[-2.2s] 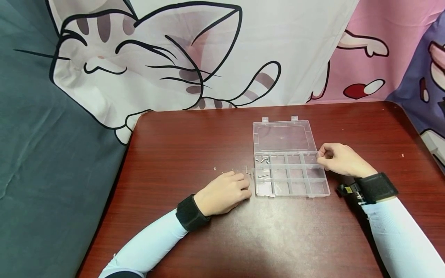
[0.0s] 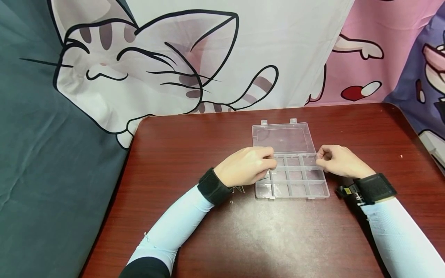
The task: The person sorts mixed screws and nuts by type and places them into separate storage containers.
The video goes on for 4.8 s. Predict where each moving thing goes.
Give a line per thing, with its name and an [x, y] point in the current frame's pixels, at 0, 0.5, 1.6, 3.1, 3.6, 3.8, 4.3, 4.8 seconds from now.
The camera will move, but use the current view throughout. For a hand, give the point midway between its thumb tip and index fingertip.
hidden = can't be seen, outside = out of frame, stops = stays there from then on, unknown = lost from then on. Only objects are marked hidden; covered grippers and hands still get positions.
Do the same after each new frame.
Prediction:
small silver screw: [243, 189] [243, 189] [243, 189] hidden hidden hidden [253, 180] [263, 174]
left hand: [260, 166] [267, 170] [247, 176] [239, 190] [240, 188] [242, 186] [245, 179] [256, 174]

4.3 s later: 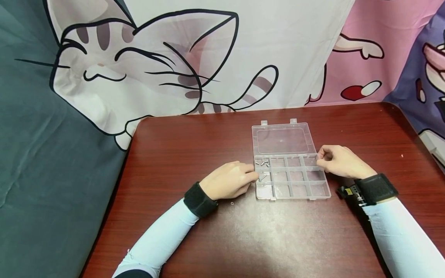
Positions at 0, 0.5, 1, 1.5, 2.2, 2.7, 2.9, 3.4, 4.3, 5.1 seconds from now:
small silver screw: [254, 181] [264, 176] hidden hidden hidden hidden hidden hidden hidden hidden
small silver screw: [236, 178] [236, 178] [236, 178] [236, 178] [236, 178] [236, 178] [236, 178] [236, 178] hidden [243, 171]
left hand: [246, 180] [257, 175] [264, 171] [271, 175] [261, 171] [237, 165] [234, 169] [232, 177] [228, 176] [234, 171]

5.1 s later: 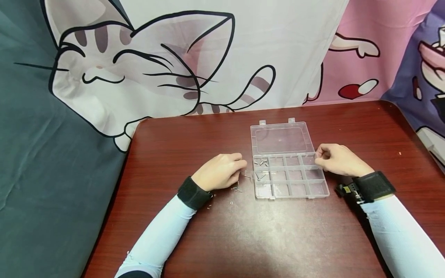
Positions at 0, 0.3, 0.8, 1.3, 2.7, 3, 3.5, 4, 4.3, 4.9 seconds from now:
small silver screw: [242, 171] [253, 173] hidden hidden hidden hidden hidden hidden hidden hidden
small silver screw: [245, 172] [245, 172] [245, 172] [245, 172] [245, 172] [245, 172] [245, 172] [245, 168] [245, 166] [245, 161]
left hand: [232, 170] [245, 173] [254, 179] [260, 186] [241, 167] [238, 169] [238, 171] [235, 168] [232, 167] [234, 163]

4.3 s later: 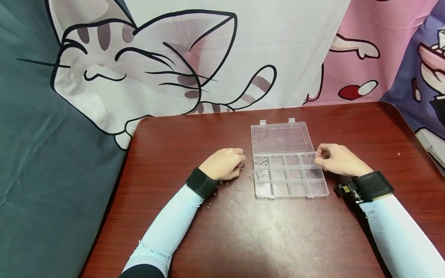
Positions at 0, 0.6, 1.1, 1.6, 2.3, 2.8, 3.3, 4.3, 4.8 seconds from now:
small silver screw: [245, 164] [246, 159] [255, 169] hidden hidden hidden hidden hidden hidden
left hand: [232, 166] [234, 162] [248, 169] [259, 182] [272, 193] [263, 182] [249, 167] [240, 173] [236, 173]

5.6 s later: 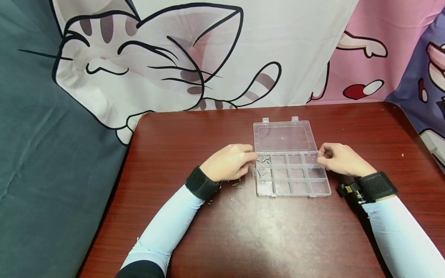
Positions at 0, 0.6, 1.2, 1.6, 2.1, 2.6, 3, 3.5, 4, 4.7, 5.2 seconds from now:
small silver screw: [241, 188] [241, 188] [241, 188] [241, 188] [241, 188] [241, 188] [241, 188] hidden hidden [244, 183] [252, 177]
left hand: [244, 162] [257, 173] [259, 180] [275, 189] [269, 183] [246, 178] [231, 181] [235, 186] [235, 185] [234, 182] [242, 175]

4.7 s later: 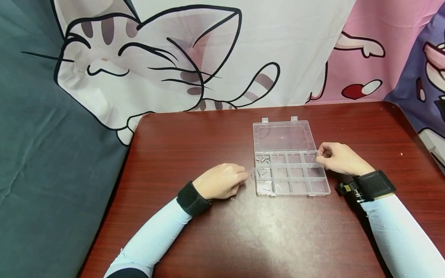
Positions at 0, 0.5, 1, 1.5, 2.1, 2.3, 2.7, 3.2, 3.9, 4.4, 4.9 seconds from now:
small silver screw: [244, 182] [252, 177] hidden hidden hidden hidden hidden hidden hidden hidden hidden
left hand: [233, 182] [242, 175] [257, 174] [266, 179] [257, 182] [246, 180] [229, 177] [212, 171] stops

